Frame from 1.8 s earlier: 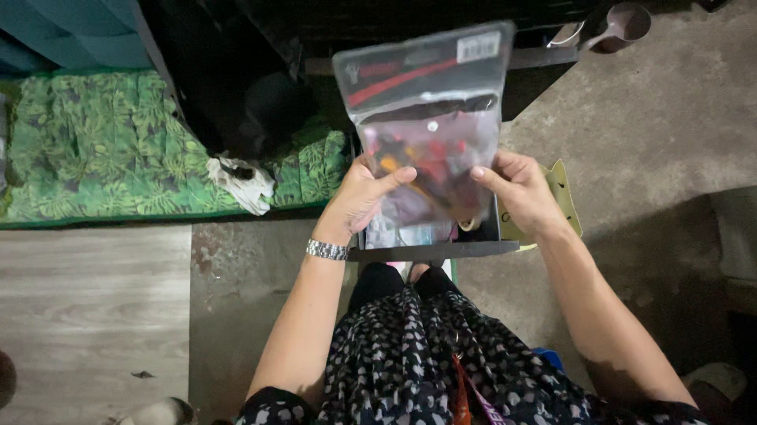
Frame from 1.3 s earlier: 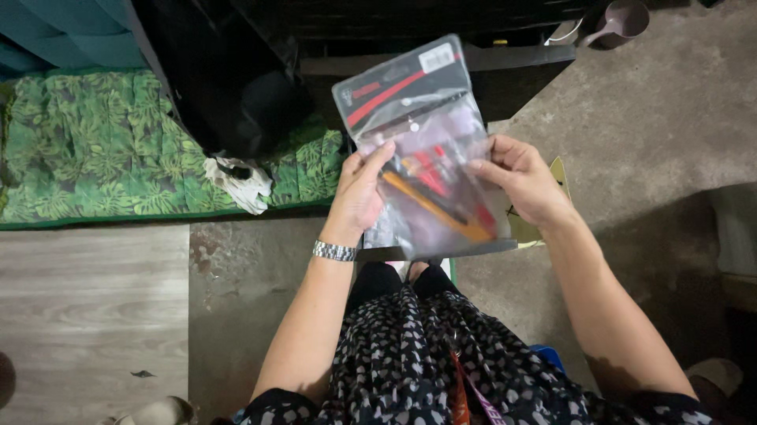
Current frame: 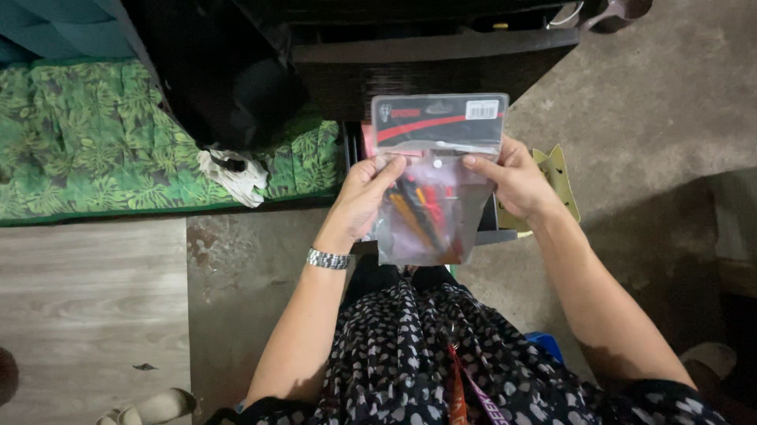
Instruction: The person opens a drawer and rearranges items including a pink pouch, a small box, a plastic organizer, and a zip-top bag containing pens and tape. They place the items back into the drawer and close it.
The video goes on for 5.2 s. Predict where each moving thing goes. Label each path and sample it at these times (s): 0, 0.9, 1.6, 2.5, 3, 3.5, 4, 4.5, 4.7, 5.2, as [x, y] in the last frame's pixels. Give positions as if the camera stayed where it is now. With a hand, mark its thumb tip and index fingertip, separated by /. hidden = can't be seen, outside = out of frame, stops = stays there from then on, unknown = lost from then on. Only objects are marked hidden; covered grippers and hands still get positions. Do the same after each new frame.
clear zip bag with pens: [433, 179] [424, 231] [429, 229] [376, 224] [412, 202] [378, 229] [393, 218] [395, 214] [395, 219] [399, 227]
left hand: [403, 163]/[416, 161] [418, 214]/[419, 196] [417, 206]/[420, 201] [360, 207]/[360, 195] [373, 168]/[386, 160] [346, 226]/[340, 201] [375, 224]/[370, 201] [360, 199]/[371, 186] [363, 197]/[374, 187] [400, 220]/[395, 205]
right hand: [467, 163]/[463, 145] [435, 192]/[435, 182] [442, 206]/[440, 198] [391, 228]/[396, 194] [454, 212]/[448, 207] [424, 256]/[412, 231] [417, 204]/[424, 202] [411, 184]/[416, 167] [403, 194]/[398, 173] [410, 209]/[411, 205]

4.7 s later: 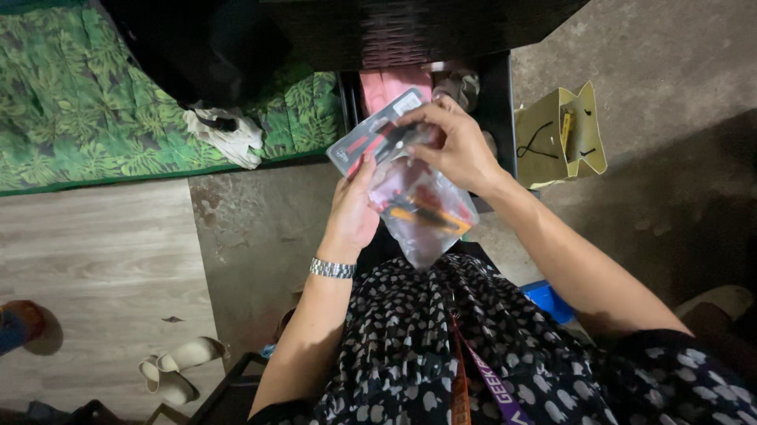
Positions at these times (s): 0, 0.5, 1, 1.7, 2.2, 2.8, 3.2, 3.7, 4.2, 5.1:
clear zip bag with pens: [406, 179] [410, 187] [415, 182] [414, 181] [421, 181] [419, 183] [424, 183] [408, 178] [390, 164] [444, 188]
left hand: [368, 157]/[381, 143] [411, 179]/[406, 163] [407, 181]/[404, 171] [415, 193]/[408, 166] [422, 197]/[421, 169] [414, 188]/[415, 179] [405, 172]/[411, 164] [349, 145]/[384, 137] [331, 161]/[352, 144] [380, 228]/[408, 193]
right hand: [413, 151]/[406, 127] [422, 167]/[423, 163] [431, 181]/[428, 176] [445, 208]/[427, 188] [453, 168]/[461, 140] [462, 158]/[463, 153] [443, 162]/[450, 140] [445, 189]/[436, 175] [459, 182]/[449, 162] [480, 161]/[469, 146]

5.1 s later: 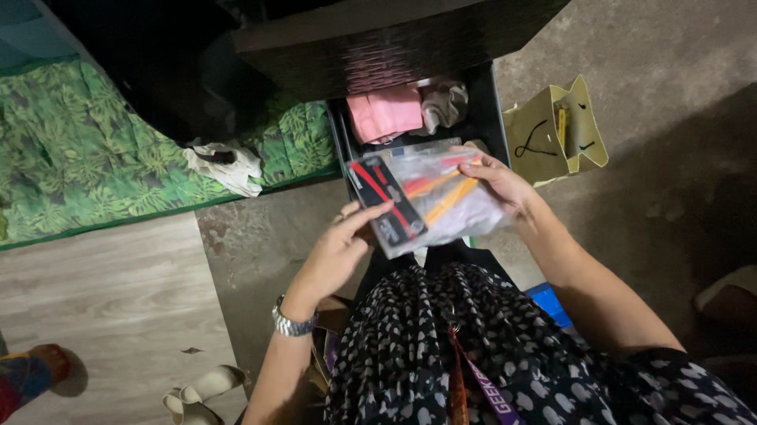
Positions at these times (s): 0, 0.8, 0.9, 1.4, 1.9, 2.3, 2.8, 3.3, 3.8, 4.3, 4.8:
clear zip bag with pens: [428, 198] [392, 185] [398, 188] [363, 201] [373, 195] [366, 158] [364, 165] [363, 129] [354, 124] [356, 121] [345, 132]
pink pouch: [384, 113] [384, 113] [384, 113] [384, 113] [397, 117] [403, 112] [398, 109] [400, 119] stops
left hand: [366, 245]/[390, 209] [377, 225]/[376, 213] [376, 236]/[380, 226] [366, 231]/[358, 230] [368, 213]/[361, 204] [369, 178]/[364, 168] [360, 142]/[349, 131] [377, 134]/[346, 117] [343, 131]/[343, 130] [346, 105]/[346, 113] [340, 133]/[337, 121]
right hand: [464, 167]/[452, 153] [425, 189]/[422, 172] [426, 191]/[420, 169] [406, 174]/[385, 155] [415, 148]/[390, 129] [420, 132]/[405, 113] [407, 143]/[395, 110] [374, 171]/[379, 129] [355, 186]/[363, 130] [353, 154]/[355, 112] [353, 156]/[364, 114]

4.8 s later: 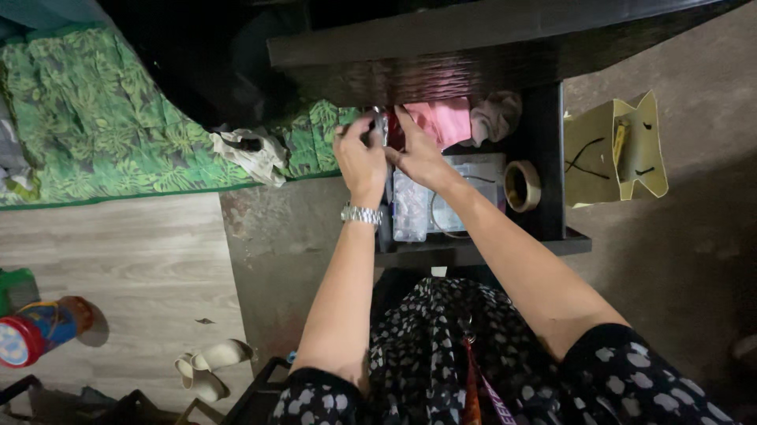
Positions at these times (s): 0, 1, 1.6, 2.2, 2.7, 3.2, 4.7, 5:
clear zip bag with pens: [381, 128] [399, 137] [395, 145] [409, 137] [411, 143] [409, 138] [387, 126] [387, 126]
black drawer of toiletries: [473, 33] [473, 33] [473, 33] [473, 33] [473, 33] [473, 33] [473, 33] [472, 11]
left hand: [376, 130]/[373, 116] [398, 133]/[386, 135] [403, 177]/[390, 171] [400, 160]/[395, 155] [397, 166]/[398, 156] [397, 165]/[394, 160] [398, 168]/[393, 131] [393, 169]/[377, 134]
right hand: [386, 153]/[402, 108] [462, 196]/[457, 190] [405, 174]/[402, 161] [406, 158]/[406, 145] [410, 160]/[409, 155] [423, 174]/[415, 151] [519, 94]/[505, 85] [473, 82]/[473, 85]

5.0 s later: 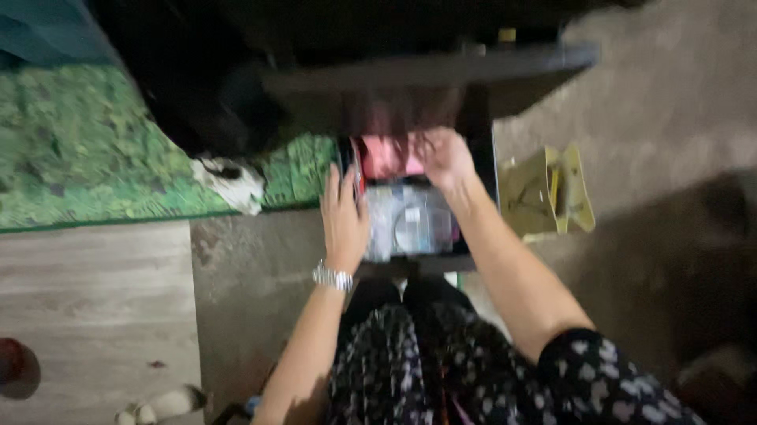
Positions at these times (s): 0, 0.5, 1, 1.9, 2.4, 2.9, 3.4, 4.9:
black drawer of toiletries: [428, 73] [419, 109] [417, 155] [435, 170] [425, 170] [444, 170] stops
blue gift box lid with bow: hidden [387, 242] [387, 242] [387, 242] [387, 242] [387, 242] [380, 220] [434, 169]
blue gift box base: hidden hidden [389, 208] [389, 208] [389, 208] [387, 216] [384, 224] [381, 219]
left hand: [362, 199]/[349, 167] [405, 184]/[359, 131] [405, 243]/[371, 205] [415, 293]/[386, 243] [413, 298]/[383, 264] [323, 257]/[315, 244] [351, 211]/[336, 175] [311, 206]/[364, 161]
right hand: [432, 131]/[432, 133] [426, 177]/[423, 177] [436, 212]/[431, 214] [455, 258]/[445, 262] [469, 291]/[451, 283] [410, 229]/[394, 178] [391, 198]/[381, 182] [441, 186]/[438, 127]

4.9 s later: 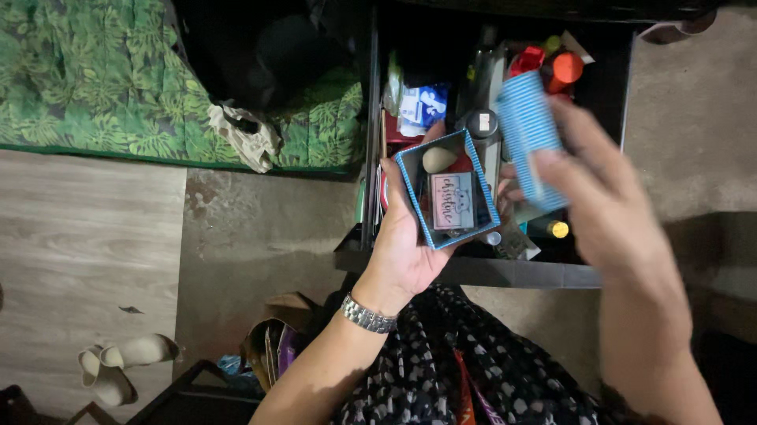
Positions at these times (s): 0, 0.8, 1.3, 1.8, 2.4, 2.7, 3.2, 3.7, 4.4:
black drawer of toiletries: [497, 153] [497, 153] [497, 153] [497, 153] [497, 153] [497, 153] [490, 154] [498, 106] [503, 67]
blue gift box lid with bow: [532, 142] [385, 180] [335, 187] [336, 191] [439, 216] [358, 229] [310, 221] [318, 218] [389, 232]
blue gift box base: [447, 190] [372, 200] [333, 196] [332, 199] [431, 223] [355, 232] [308, 225] [318, 222] [388, 236]
cream rectangular case: [440, 164] [440, 164] [434, 207] [435, 211] [464, 138] [388, 175] [342, 178] [346, 196] [405, 203]
left hand: [383, 162]/[441, 127] [322, 196]/[368, 142] [296, 179]/[325, 158] [287, 175]/[322, 156] [415, 175]/[433, 168] [325, 190]/[354, 188] [268, 192]/[308, 182] [277, 198]/[308, 184] [361, 209]/[384, 205]
right hand: [537, 160]/[533, 103] [359, 247]/[375, 155] [438, 176]/[427, 143] [460, 173]/[426, 143] [490, 126]/[484, 104] [495, 331]/[497, 319] [467, 280]/[469, 276] [477, 183]/[474, 175] [482, 113]/[481, 102]

